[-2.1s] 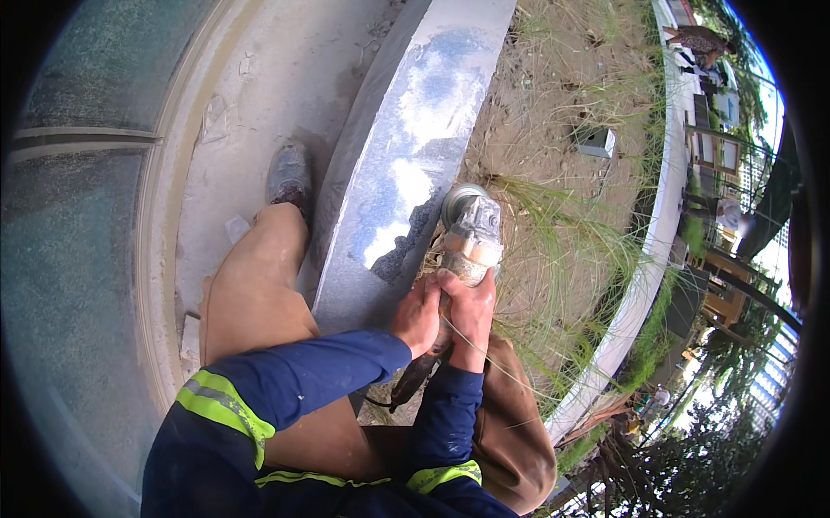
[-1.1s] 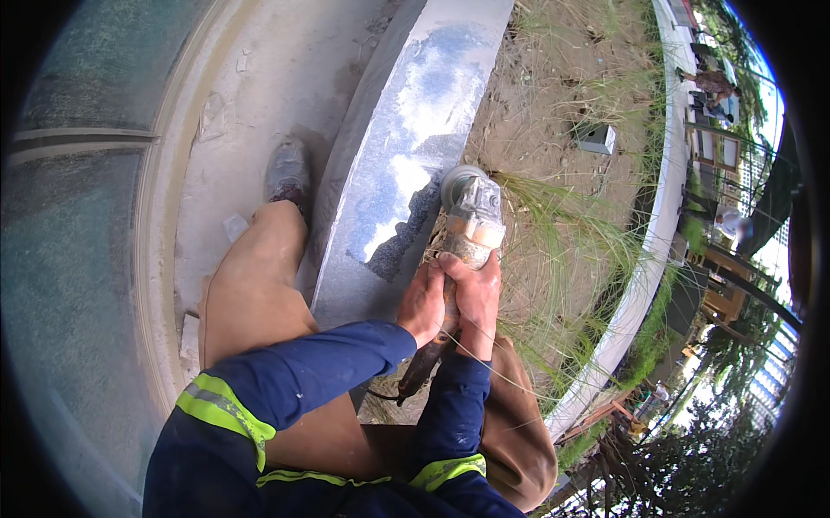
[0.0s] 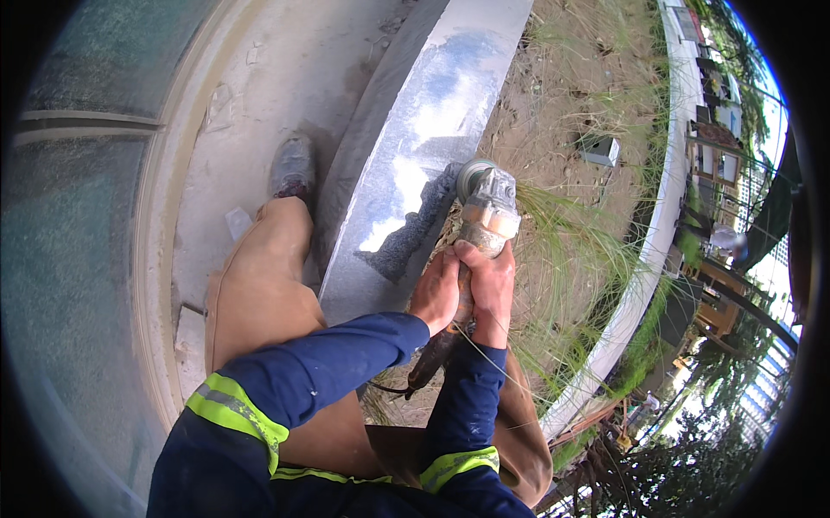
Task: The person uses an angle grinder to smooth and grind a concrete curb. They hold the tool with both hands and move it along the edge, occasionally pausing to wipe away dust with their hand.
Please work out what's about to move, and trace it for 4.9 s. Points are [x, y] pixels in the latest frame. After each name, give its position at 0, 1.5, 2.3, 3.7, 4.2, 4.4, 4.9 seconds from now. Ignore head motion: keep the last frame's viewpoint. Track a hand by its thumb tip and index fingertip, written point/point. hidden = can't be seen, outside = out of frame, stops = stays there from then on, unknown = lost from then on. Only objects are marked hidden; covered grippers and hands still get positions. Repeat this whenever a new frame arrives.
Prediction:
left hand: [447, 248]/[459, 248] [453, 244]/[457, 249] [447, 227]/[458, 241] [446, 233]/[457, 247] [445, 231]/[457, 243] [445, 229]/[457, 243] [450, 236]/[460, 249]

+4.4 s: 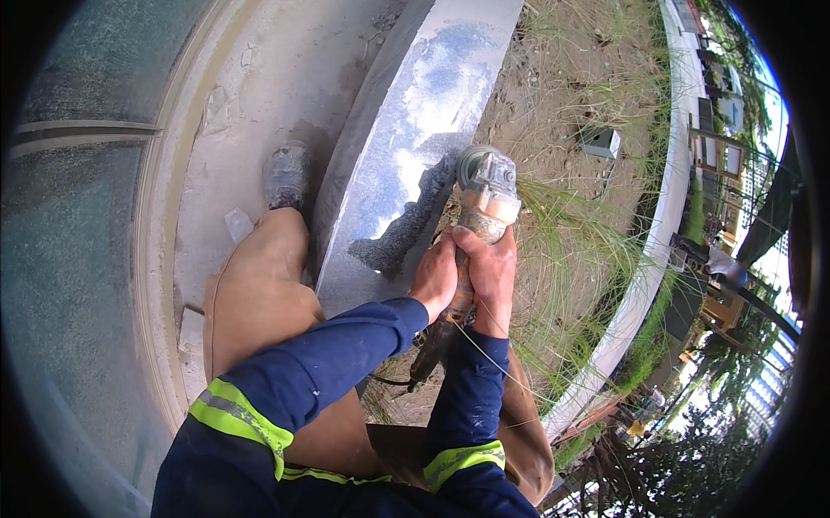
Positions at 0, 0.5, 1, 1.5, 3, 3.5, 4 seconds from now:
dusty orange angle grinder: [480, 228] [484, 236] [484, 224] [485, 218] [483, 224] [486, 200] [483, 217]
left hand: [443, 227]/[457, 241] [450, 234]/[461, 246] [449, 223]/[460, 240] [450, 219]/[460, 236] [454, 237]/[457, 245] [460, 213]/[463, 221] [458, 239]/[456, 229]
right hand: [461, 229]/[482, 219] [468, 237]/[484, 223] [466, 224]/[485, 213] [468, 216]/[483, 202] [469, 227]/[478, 215] [473, 203]/[481, 192] [467, 221]/[477, 208]

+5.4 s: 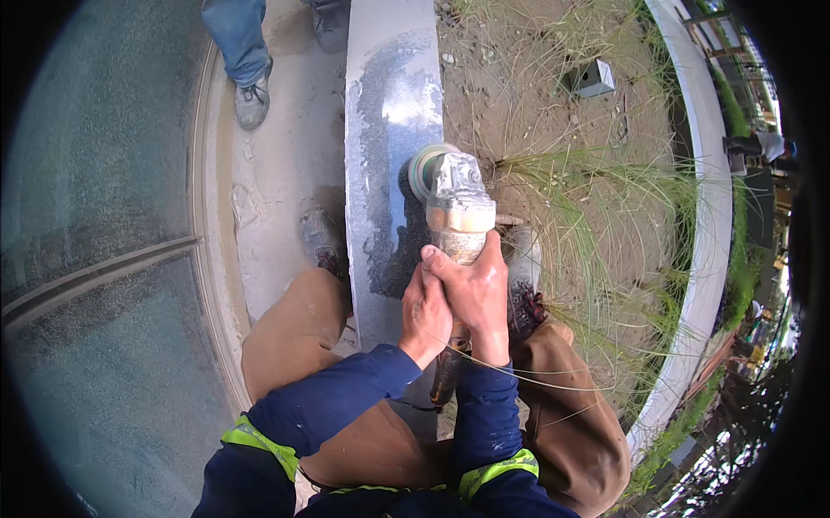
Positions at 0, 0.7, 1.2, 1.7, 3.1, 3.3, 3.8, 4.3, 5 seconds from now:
dusty orange angle grinder: [458, 250] [387, 237] [388, 225] [391, 221] [391, 210] [390, 209] [394, 216] [395, 220] [391, 241]
left hand: [423, 259]/[439, 255] [359, 254]/[373, 250] [359, 242]/[368, 237] [362, 238]/[370, 231] [365, 228]/[380, 223] [367, 226]/[380, 220] [367, 231]/[386, 229] [367, 237]/[378, 231] [366, 257]/[379, 253]
right hand: [429, 248]/[471, 238] [384, 244]/[420, 237] [385, 232]/[418, 226] [382, 227]/[421, 222] [382, 221]/[421, 212] [382, 220]/[422, 211] [384, 226]/[424, 218] [388, 229]/[428, 221] [383, 253]/[421, 243]

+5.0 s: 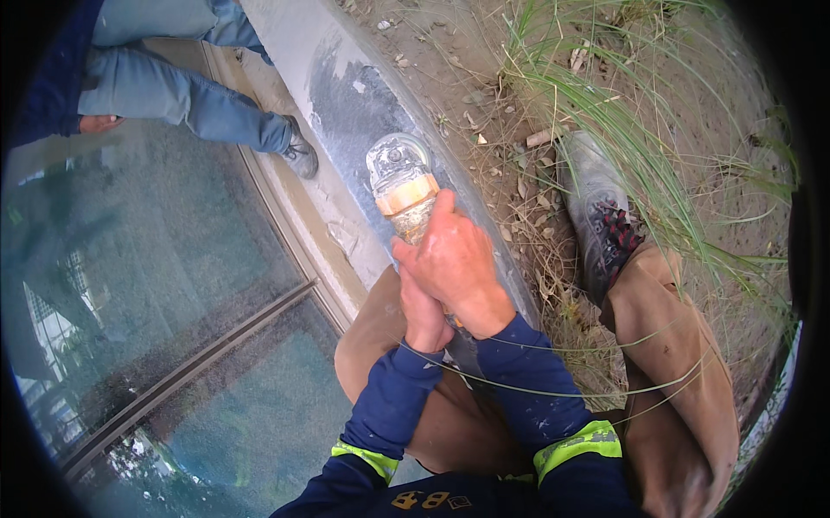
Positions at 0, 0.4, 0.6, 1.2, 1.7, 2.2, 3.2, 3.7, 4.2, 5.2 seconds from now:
dusty orange angle grinder: [418, 225] [420, 228] [425, 226] [421, 231] [427, 238] [430, 249] [440, 258] [422, 237] [415, 222] [414, 219]
left hand: [402, 250]/[427, 237] [405, 252]/[433, 236] [408, 254]/[433, 237] [405, 259]/[434, 243] [407, 267]/[440, 250] [419, 271]/[443, 257] [420, 286]/[450, 270] [405, 264]/[430, 247] [396, 247]/[429, 231] [399, 247]/[426, 230]
right hand: [402, 243]/[442, 214] [407, 245]/[447, 214] [410, 244]/[451, 214] [410, 249]/[449, 218] [414, 258]/[454, 227] [418, 266]/[458, 237] [427, 279]/[468, 247] [411, 257]/[449, 224] [403, 242]/[443, 208] [404, 241]/[444, 207]

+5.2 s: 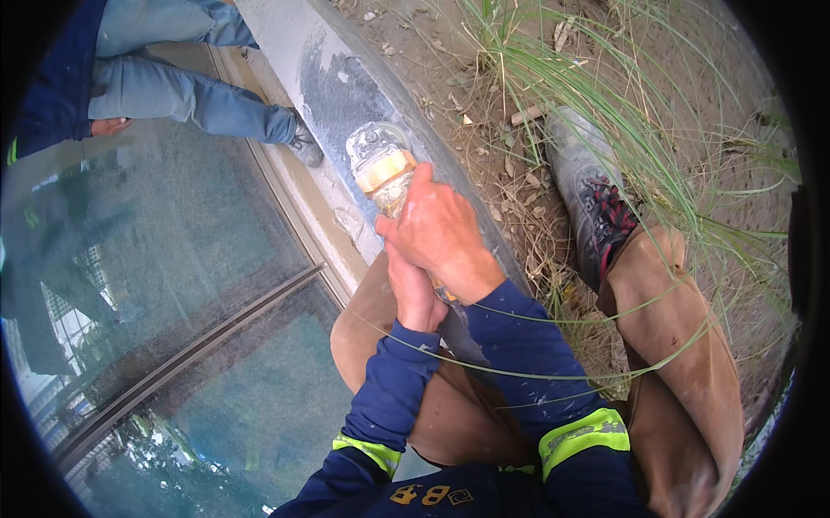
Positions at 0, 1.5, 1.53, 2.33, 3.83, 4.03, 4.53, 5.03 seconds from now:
dusty orange angle grinder: [397, 199] [371, 215] [360, 216] [303, 247] [310, 222] [316, 238] [302, 240] [360, 250]
left hand: [383, 227]/[413, 211] [354, 240]/[398, 213] [349, 246]/[396, 217] [303, 280]/[348, 240] [313, 242]/[335, 205] [325, 265]/[354, 227] [315, 263]/[328, 220] [384, 288]/[378, 248]
right hand: [385, 220]/[425, 187] [354, 233]/[391, 188] [347, 236]/[384, 187] [365, 43]/[376, 5] [479, 89]/[540, 71] [460, 83]/[462, 82] [345, 250]/[366, 183] [322, 271]/[366, 218]

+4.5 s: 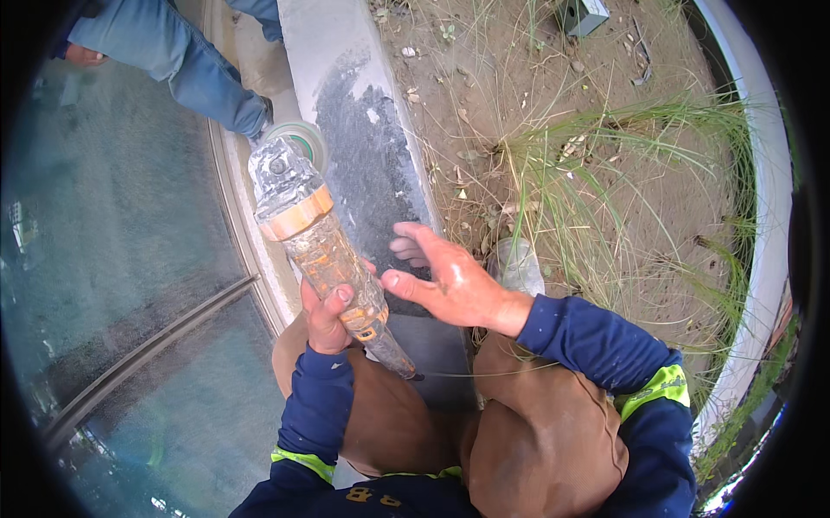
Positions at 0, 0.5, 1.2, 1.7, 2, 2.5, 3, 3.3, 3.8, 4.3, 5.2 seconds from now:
dusty orange angle grinder: [324, 259] [363, 280] [382, 277] [381, 276] [380, 272] [378, 265] [373, 262] [370, 256] [366, 247] [361, 239] [362, 230]
left hand: [345, 284]/[345, 247] [381, 317]/[371, 281] [375, 303]/[384, 285] [372, 296]/[383, 277] [369, 291]/[380, 272] [361, 284]/[378, 269] [361, 283]/[376, 265] [360, 278]/[375, 261] [347, 266]/[369, 254] [346, 261]/[369, 249] [340, 251]/[367, 240]
right hand: [388, 280]/[401, 227] [337, 292]/[371, 253] [365, 287]/[397, 259] [363, 279]/[397, 258] [361, 275]/[395, 257] [358, 268]/[393, 250] [353, 265]/[391, 244] [350, 261]/[389, 241] [345, 247]/[384, 229] [336, 242]/[380, 227] [335, 230]/[382, 218]

